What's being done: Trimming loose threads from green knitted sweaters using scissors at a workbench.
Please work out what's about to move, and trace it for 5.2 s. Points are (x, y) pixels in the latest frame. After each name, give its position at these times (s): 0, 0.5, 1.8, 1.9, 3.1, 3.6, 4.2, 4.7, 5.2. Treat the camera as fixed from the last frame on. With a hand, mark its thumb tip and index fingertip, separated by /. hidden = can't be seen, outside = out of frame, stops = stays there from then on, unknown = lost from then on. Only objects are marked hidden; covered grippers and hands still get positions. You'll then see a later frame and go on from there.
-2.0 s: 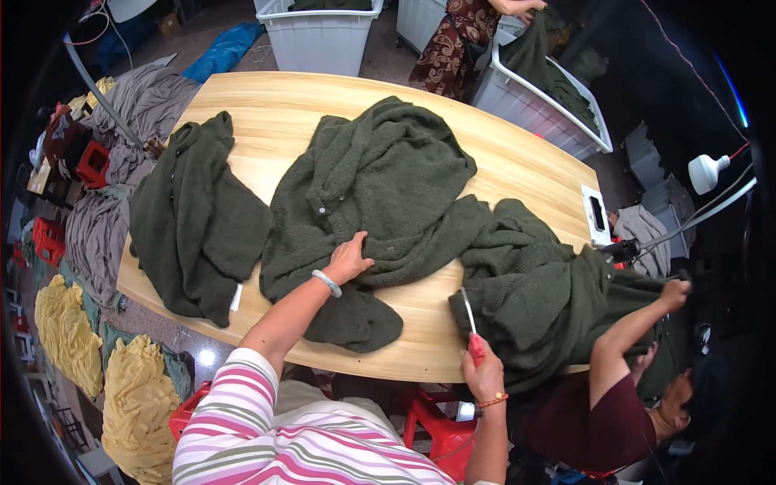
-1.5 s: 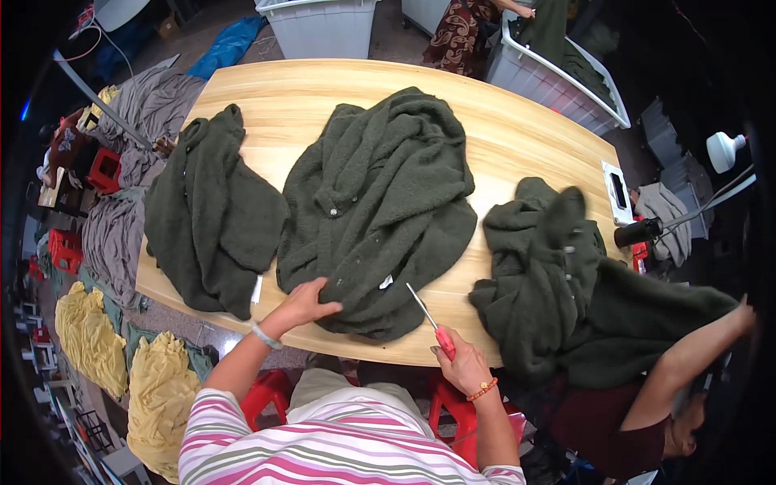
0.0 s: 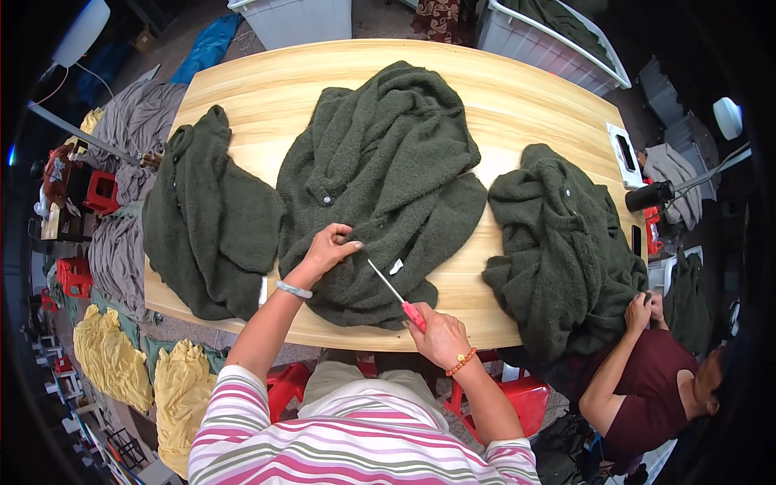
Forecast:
red-handled thread trimming tool: (403, 302) (397, 299) (432, 311) (433, 310) (414, 326) (405, 357) (434, 321) (359, 261) (350, 246)
left hand: (355, 243)/(351, 236) (353, 255)/(355, 262) (360, 289)/(360, 285) (363, 283)/(362, 277) (381, 270)/(383, 269) (364, 295)/(365, 304) (338, 190)/(333, 190) (303, 201)/(312, 196) (291, 200)/(303, 192)
right hand: (409, 324)/(414, 311) (405, 320)/(414, 311) (437, 331)/(442, 319) (437, 331)/(442, 320) (423, 347)/(430, 336) (418, 369)/(422, 356) (434, 340)/(440, 327) (359, 289)/(370, 282) (350, 267)/(361, 259)

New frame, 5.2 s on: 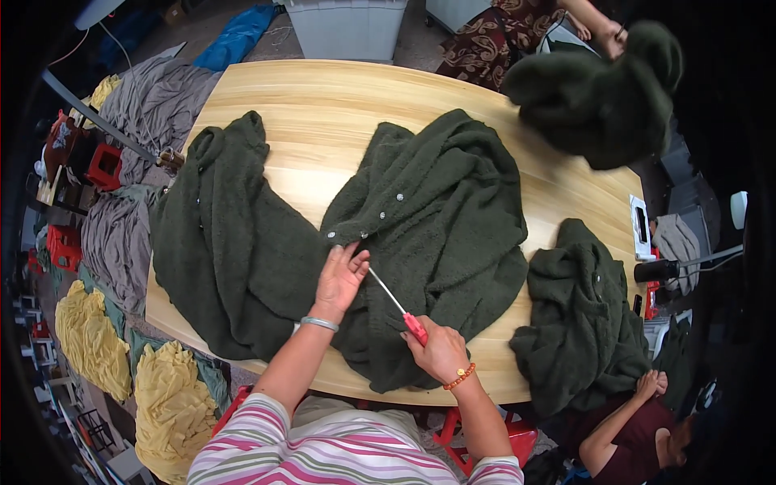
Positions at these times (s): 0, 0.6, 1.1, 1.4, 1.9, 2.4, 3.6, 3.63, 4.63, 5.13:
red-handled thread trimming tool: (405, 314) (415, 300) (408, 283) (399, 277) (397, 284) (389, 290) (412, 276) (408, 278) (442, 268) (428, 276)
green knitted buttoned sweater: (430, 242) (402, 239) (400, 236) (402, 236) (399, 237) (400, 238) (402, 231) (403, 231) (404, 237) (402, 239)
left hand: (339, 248)/(351, 240) (334, 217)/(343, 219) (337, 214)/(342, 210) (350, 227)/(353, 225) (344, 232)/(358, 231) (343, 235)/(358, 236) (364, 217)/(371, 220) (365, 217)/(372, 220) (399, 208)/(404, 208) (394, 229)/(401, 225)
right hand: (405, 336)/(414, 327) (412, 321)/(420, 313) (406, 303)/(415, 294) (399, 298)/(410, 291) (400, 308)/(412, 303) (395, 311)/(407, 305) (411, 297)/(422, 293) (410, 299)/(421, 294) (441, 288)/(450, 285) (430, 296)/(440, 293)

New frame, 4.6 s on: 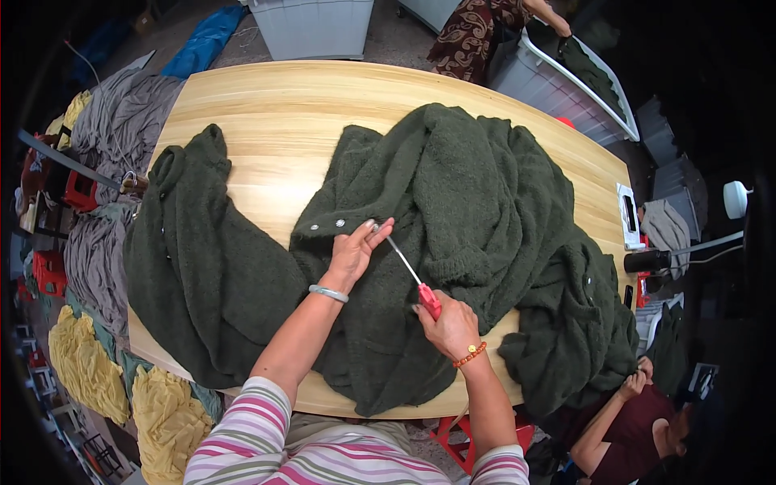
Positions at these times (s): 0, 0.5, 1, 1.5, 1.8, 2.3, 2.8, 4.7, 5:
red-handled thread trimming tool: (421, 285) (406, 294) (411, 299) (415, 306) (405, 317) (400, 301) (425, 313) (474, 371) (497, 355)
green knitted buttoned sweater: (378, 252) (375, 254) (374, 253) (375, 254) (373, 251) (376, 251) (373, 262) (381, 284) (212, 311)
left hand: (370, 221)/(376, 220) (367, 245)/(374, 239) (366, 247)/(373, 245) (365, 255)/(375, 255) (325, 246)/(337, 242) (347, 232)/(354, 238) (388, 300)/(394, 301) (355, 353)/(360, 336) unknown
right hand: (420, 307)/(430, 302) (409, 316)/(420, 311) (410, 323)/(423, 319) (411, 332)/(423, 327) (407, 338)/(417, 331) (400, 325)/(411, 318) (420, 336)/(429, 328) (463, 394)/(468, 379) (489, 376)/(492, 366)

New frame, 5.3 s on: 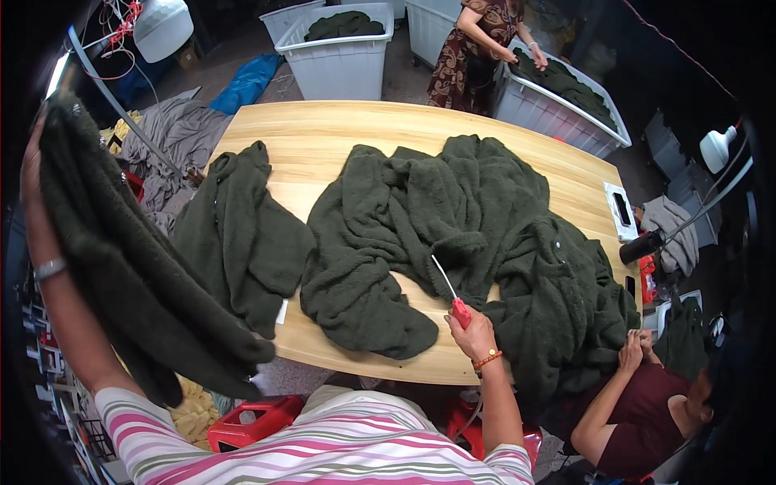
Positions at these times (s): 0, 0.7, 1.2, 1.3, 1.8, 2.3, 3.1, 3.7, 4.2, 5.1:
red-handled thread trimming tool: (456, 299) (416, 327) (410, 357) (402, 362) (503, 337) (516, 354) (437, 324) (427, 334) (409, 323) (409, 326)
green knitted buttoned sweater: (133, 273) (210, 237) stops
green knitted buttoned sweater: (358, 255) (355, 257) (329, 239) (316, 255) (337, 259) (359, 262) (340, 260) stops
right hand: (447, 317)/(453, 313) (408, 346)/(416, 336) (415, 365)/(420, 359) (407, 376)/(414, 372) (494, 355)/(502, 351) (507, 371)/(514, 369) (435, 343)/(441, 331) (426, 349)/(432, 339) (409, 340)/(417, 331) (411, 342)/(419, 336)

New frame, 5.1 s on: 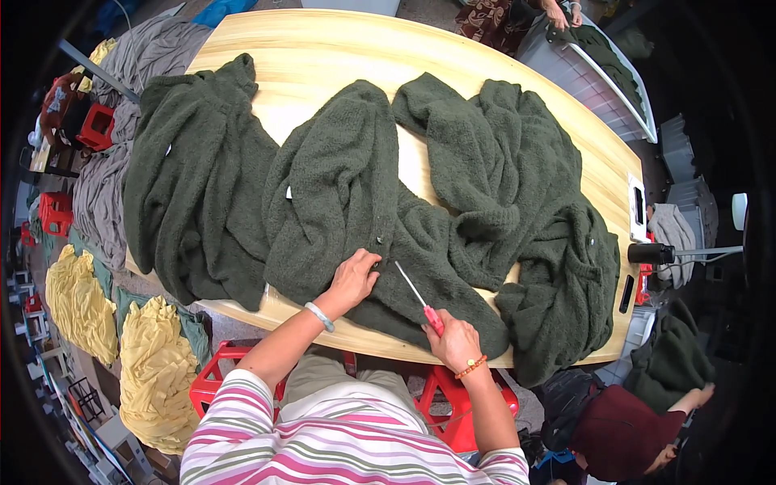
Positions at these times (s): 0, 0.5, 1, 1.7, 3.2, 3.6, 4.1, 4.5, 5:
red-handled thread trimming tool: (426, 307) (415, 313) (412, 333) (421, 306) (412, 325) (388, 334) (389, 354) (438, 316) (447, 318)
green knitted buttoned sweater: (354, 212) (357, 216) (357, 216) (354, 214) (353, 215) (356, 219) (355, 219) (343, 216) (312, 200)
left hand: (374, 272)/(377, 258) (378, 267)/(373, 262) (360, 292)/(362, 281) (384, 239)/(382, 231) (357, 295)/(356, 281) (351, 286)/(351, 279) (346, 303)/(343, 291) (213, 200)/(209, 191) (315, 224)/(307, 207)
right hand: (427, 327)/(435, 319) (416, 338)/(426, 332) (419, 353)/(425, 345) (421, 326)/(431, 323) (419, 343)/(427, 337) (401, 350)/(410, 345) (397, 368)/(408, 361) (438, 336)/(442, 320) (446, 337)/(449, 321)

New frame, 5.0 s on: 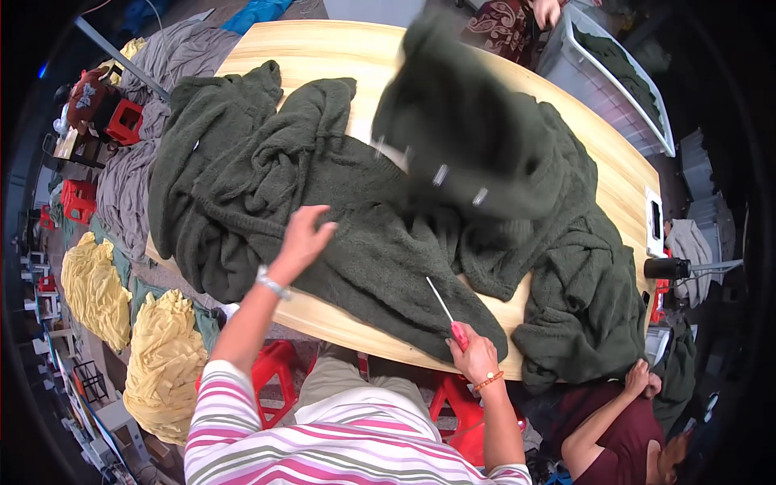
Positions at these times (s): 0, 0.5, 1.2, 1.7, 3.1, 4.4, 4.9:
red-handled thread trimming tool: (453, 323) (422, 311) (486, 271) (422, 337) (395, 357) (399, 364) (386, 379)
green knitted buttoned sweater: (327, 200) (292, 198) (305, 227) (314, 222) (316, 231) (312, 230) (313, 224)
left hand: (329, 223)/(322, 207) (337, 275)/(338, 252) (347, 319)/(353, 313) (375, 293)/(380, 290) (360, 311)/(364, 306) (341, 321)/(343, 321) (339, 305)/(348, 302)
right hand: (451, 341)/(456, 325) (426, 330)/(431, 314) (480, 288)/(489, 272) (429, 357)/(432, 338) (405, 376)/(413, 365) (404, 387)/(409, 376) (398, 395)/(403, 385)

